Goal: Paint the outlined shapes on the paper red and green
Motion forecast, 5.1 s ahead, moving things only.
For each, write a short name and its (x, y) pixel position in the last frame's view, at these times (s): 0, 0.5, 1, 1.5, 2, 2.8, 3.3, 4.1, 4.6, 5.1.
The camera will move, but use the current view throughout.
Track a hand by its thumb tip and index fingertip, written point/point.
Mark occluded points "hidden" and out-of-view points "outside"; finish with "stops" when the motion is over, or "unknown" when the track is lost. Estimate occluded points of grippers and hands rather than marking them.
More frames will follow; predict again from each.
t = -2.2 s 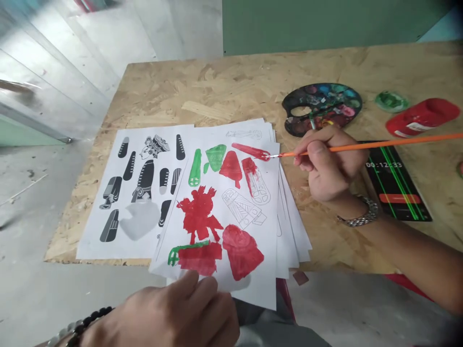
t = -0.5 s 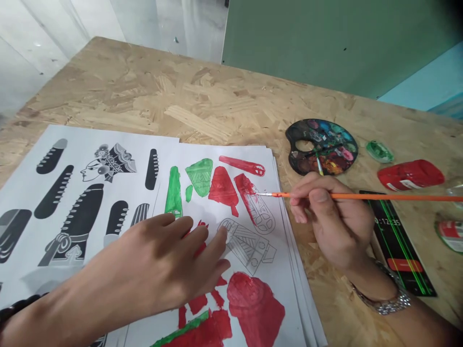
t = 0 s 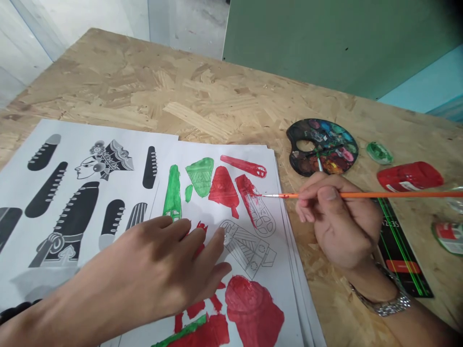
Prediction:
orange-handled paintbrush: (365, 195) (379, 194) (381, 207) (366, 242) (328, 284) (359, 272) (356, 271) (358, 238) (356, 222) (354, 242)
left hand: (225, 254)/(214, 247) (226, 256)/(214, 247) (223, 252)/(221, 240) (223, 251)/(222, 240) (225, 256)/(215, 244) (225, 256)/(222, 242) (223, 255)/(221, 243) (224, 255)/(222, 237) (223, 257)/(220, 237) (222, 255)/(218, 238)
right hand: (319, 187)/(303, 203) (326, 186)/(309, 203) (315, 197)/(297, 209) (298, 220)/(283, 228) (288, 241)/(271, 253) (296, 236)/(278, 239) (297, 237)/(275, 242) (314, 223)/(292, 230) (315, 208)/(296, 223) (314, 222)/(293, 235)

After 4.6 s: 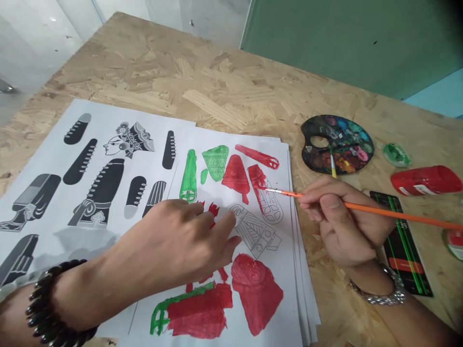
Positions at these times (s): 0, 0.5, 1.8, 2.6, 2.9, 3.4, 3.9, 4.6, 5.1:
orange-handled paintbrush: (365, 209) (361, 227) outside outside outside outside outside outside outside
left hand: (235, 232)/(231, 218) (233, 230)/(229, 218) (234, 230)/(222, 233) (184, 129)/(188, 130) (185, 131)/(191, 132) (181, 134)/(191, 128) (176, 128)/(187, 124) stops
right hand: (326, 195)/(305, 209) (323, 209)/(302, 219) (399, 195)/(401, 187) outside outside outside outside outside outside

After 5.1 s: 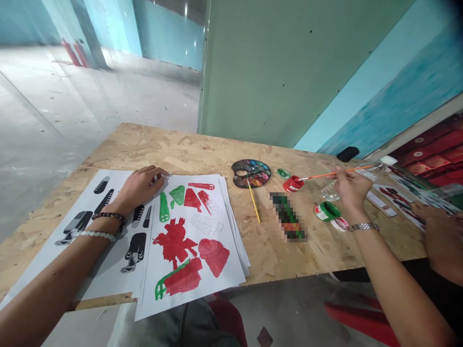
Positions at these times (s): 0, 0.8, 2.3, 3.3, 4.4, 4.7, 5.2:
orange-handled paintbrush: (334, 173) (295, 182) (285, 195) (278, 192) (275, 197) stops
right hand: (334, 163)/(329, 175) (297, 177)/(294, 183) (284, 197)/(279, 198) (285, 198)/(278, 195) (280, 204)/(271, 203) stops

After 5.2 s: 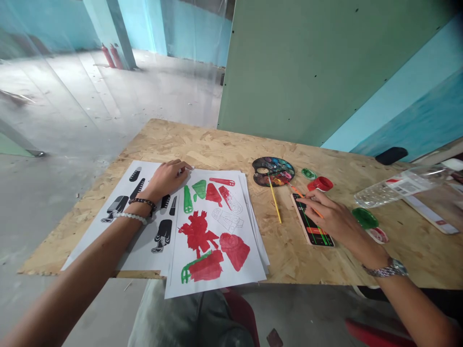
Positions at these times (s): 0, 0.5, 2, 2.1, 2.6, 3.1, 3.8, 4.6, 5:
orange-handled paintbrush: (300, 197) (299, 198) (300, 186) (300, 184) (297, 186) (297, 183) (302, 186) (303, 183) (301, 188)
right hand: (308, 204)/(296, 201) (308, 207)/(295, 203) (304, 189)/(293, 184) (301, 187)/(291, 182) (297, 187)/(287, 186) (298, 183)/(288, 184) (305, 187)/(295, 186) (306, 184)/(294, 183) (304, 194)/(291, 190)

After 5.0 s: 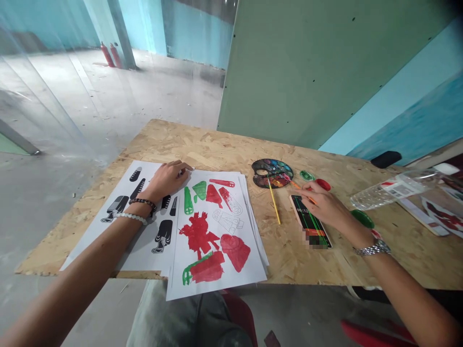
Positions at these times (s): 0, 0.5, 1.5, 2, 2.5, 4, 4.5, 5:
orange-handled paintbrush: (300, 190) (299, 188) (311, 188) (331, 176) (263, 182) (254, 192) stops
right hand: (302, 195)/(290, 191) (299, 198)/(290, 199) (312, 193)/(304, 198) (336, 179)/(328, 176) (261, 174)/(253, 178) (248, 183)/(252, 196) stops

